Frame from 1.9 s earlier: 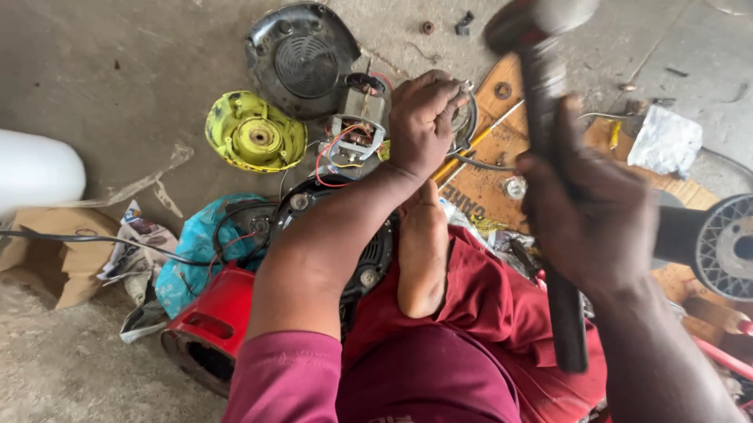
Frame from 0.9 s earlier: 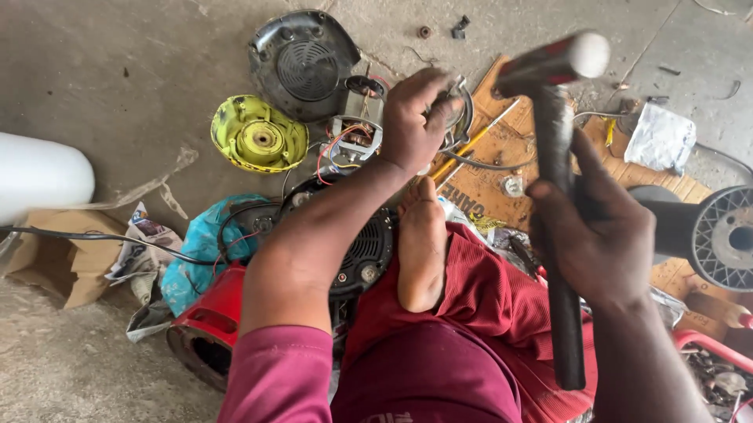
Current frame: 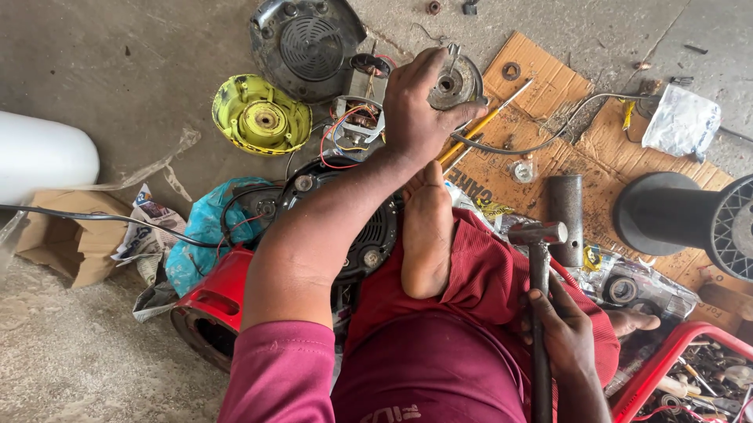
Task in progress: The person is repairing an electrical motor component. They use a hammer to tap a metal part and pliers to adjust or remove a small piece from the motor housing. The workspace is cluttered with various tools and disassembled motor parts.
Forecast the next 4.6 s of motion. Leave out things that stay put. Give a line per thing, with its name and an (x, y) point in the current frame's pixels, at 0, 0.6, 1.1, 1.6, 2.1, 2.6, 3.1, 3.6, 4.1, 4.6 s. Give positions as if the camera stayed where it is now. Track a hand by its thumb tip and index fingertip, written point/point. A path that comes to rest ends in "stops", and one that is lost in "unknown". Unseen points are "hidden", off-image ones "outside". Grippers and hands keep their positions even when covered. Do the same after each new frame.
steel hammer: (540, 300) (544, 192) (505, 126) (568, 74) (553, 75) (607, 50) (538, 83) (554, 208) (547, 302) (535, 306)
grey metal motor housing: (452, 85) (459, 90) (456, 86) (459, 89) (463, 88) (460, 87) (459, 91) (448, 87) (448, 77) (491, 71)
left hand: (485, 109)/(441, 51) (450, 68)/(453, 54) (448, 64)/(454, 53) (448, 67)/(456, 58) (449, 72)/(455, 61) (450, 72)/(457, 63) (449, 74)/(458, 65) (478, 97)/(440, 42) (484, 91)/(457, 43) outside
right hand: (536, 294)/(536, 273) (530, 186)/(564, 141) (488, 117)/(515, 57) (546, 92)/(597, 7) (520, 104)/(569, 25) (574, 92)/(594, 38) (495, 100)/(540, 18) (544, 196)/(561, 152) (548, 291)/(558, 260) (538, 299)/(546, 270)

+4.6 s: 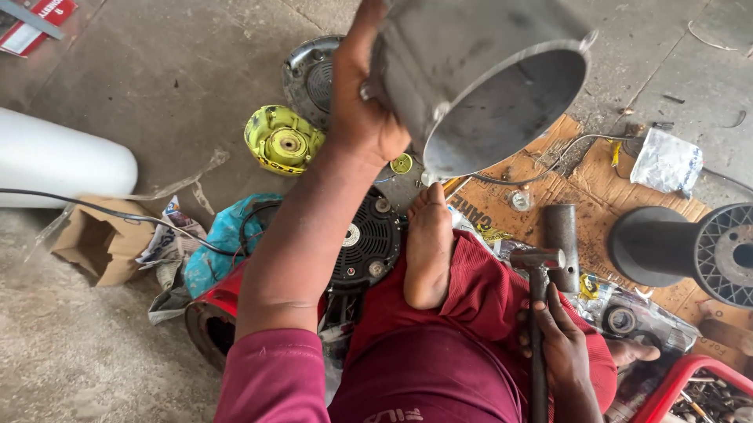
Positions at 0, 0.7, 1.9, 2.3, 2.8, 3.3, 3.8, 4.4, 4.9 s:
steel hammer: (539, 317) (538, 321) (539, 313) (544, 302) (534, 159) (508, 136) (510, 126) (515, 133) (548, 314)
grey metal motor housing: (482, 76) (508, 67) (454, 108) (456, 111) (454, 108) (456, 112) (449, 107) (451, 114) (441, 61)
left hand: (372, 7)/outside outside (479, 119)/(455, 80) (483, 129)/(440, 77) (479, 120)/(444, 86) (479, 122)/(444, 86) (478, 122)/(443, 85) (477, 125)/(443, 90) (427, 56)/(419, 25)
right hand: (541, 309)/(549, 284) (540, 306)/(548, 283) (541, 300)/(547, 279) (533, 294)/(555, 269) (519, 167)/(547, 121) (492, 133)/(509, 91) (497, 126)/(512, 81) (507, 134)/(533, 94) (534, 332)/(547, 302)

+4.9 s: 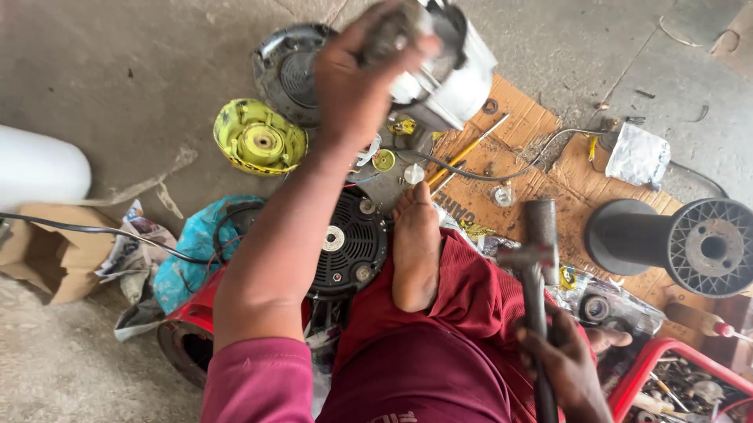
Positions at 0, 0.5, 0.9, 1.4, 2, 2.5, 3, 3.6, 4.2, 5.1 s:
steel hammer: (535, 315) (507, 350) (529, 363) stops
grey metal motor housing: (433, 61) (500, 111) (579, 296) (545, 281) (531, 259) (480, 239) (502, 241) (534, 234) (538, 240) (551, 293)
left hand: (418, 56)/(409, 21) (397, 35)/(461, 33) (577, 314)/(595, 258) (524, 215)/(531, 217) (550, 260)/(549, 220) (484, 227)/(460, 191) (507, 222)/(507, 217) (514, 191)/(535, 200) (517, 192)/(543, 202) (558, 340)/(591, 262)
right hand: (522, 333)/(532, 302) (514, 369)/(512, 346) (568, 307)/(557, 278) (519, 276)/(533, 260) (507, 257)/(516, 243) (482, 258)/(486, 244) (517, 252)/(503, 226) (607, 285)/(603, 272) (588, 286)/(575, 274) (581, 291)/(543, 262)

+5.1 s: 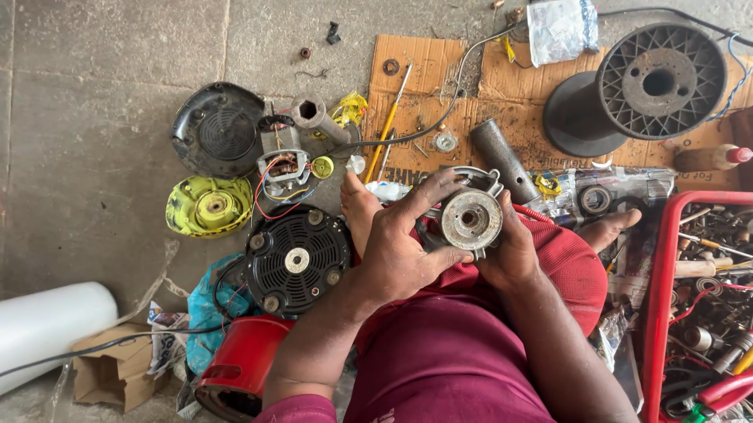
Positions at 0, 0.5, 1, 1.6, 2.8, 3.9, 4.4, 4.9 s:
grey metal motor housing: (465, 214) (457, 215) (452, 209) (431, 210) (443, 198) (424, 209) (420, 207) (395, 204)
left hand: (472, 256)/(451, 172) (470, 254)/(451, 176) (464, 247)/(440, 172) (436, 205)/(414, 174) (390, 181)/(422, 188) (371, 178)/(401, 174) (383, 176)/(396, 175) (364, 173)/(389, 167)
right hand: (511, 195)/(467, 187) (502, 198)/(464, 185) (492, 199)/(457, 188) (496, 209)/(454, 199) (505, 194)/(480, 188) (484, 215)/(466, 214) (464, 242)/(462, 200) (531, 211)/(510, 192)

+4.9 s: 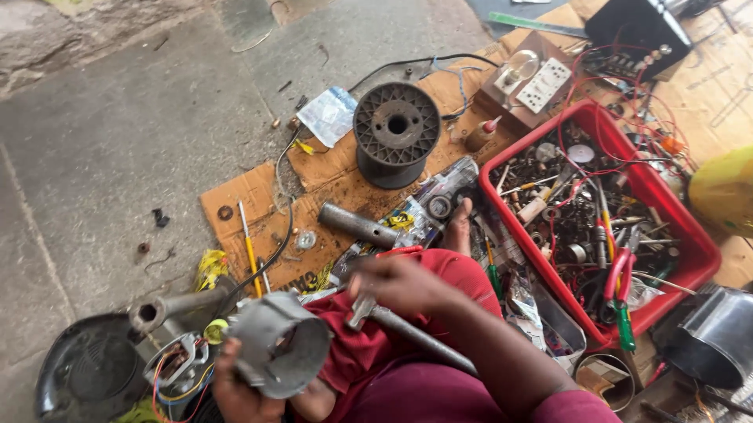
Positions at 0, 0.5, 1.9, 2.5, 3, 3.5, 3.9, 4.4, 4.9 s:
grey metal motor housing: (278, 344) (191, 344) (200, 315) (276, 315) (293, 309) (293, 302) (297, 298) (294, 299) (258, 264)
left hand: (227, 347)/(251, 320) (174, 347)/(200, 310) (232, 375)/(226, 342) (276, 352)/(242, 347) (268, 348)/(243, 337) (270, 342)/(253, 325) (272, 310)/(260, 291) (271, 300)/(267, 277) (298, 280)/(286, 276)
right hand: (358, 282)/(345, 269) (379, 233)/(368, 225) (291, 267)/(297, 265) (527, 211)/(530, 206) (580, 213)/(581, 211) (583, 200)/(589, 200) (560, 223)/(567, 219) (561, 229)/(573, 226) (576, 243)/(574, 238)

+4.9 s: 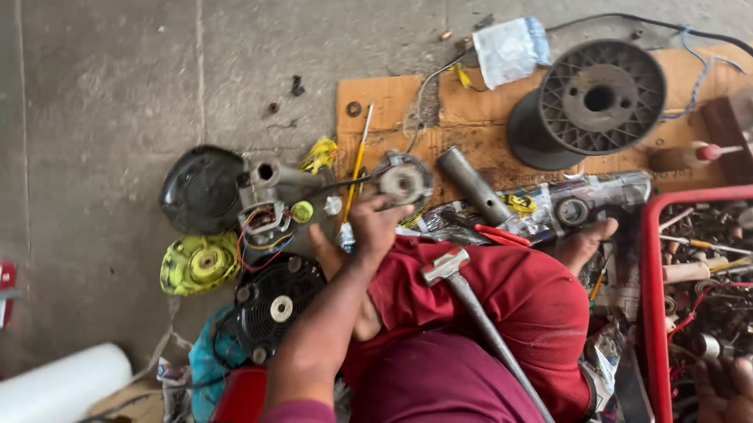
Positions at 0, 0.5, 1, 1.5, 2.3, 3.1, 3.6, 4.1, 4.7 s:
grey metal motor housing: (401, 183) (414, 192) (411, 195) (405, 200) (393, 184) (398, 161) stops
small round metal part in clear plastic packet: (425, 163) (425, 163) (425, 163) (425, 163) hidden hidden (412, 190) (423, 189) (426, 190)
left hand: (412, 206)/(403, 195) (422, 213)/(411, 213) (413, 209)/(401, 208) (407, 207)/(388, 198) (394, 195)/(391, 190) (395, 176)/(397, 170) (394, 181)/(408, 185) (394, 175)/(404, 173) (394, 180)/(403, 180)
right hand: (736, 360)/(737, 352) (712, 343)/(710, 340) (680, 334)/(680, 331) (619, 292)/(625, 289) (422, 159)/(427, 147) (446, 133)/(449, 129) (424, 176)/(427, 171) (437, 183)/(434, 176) (435, 186)/(433, 177)

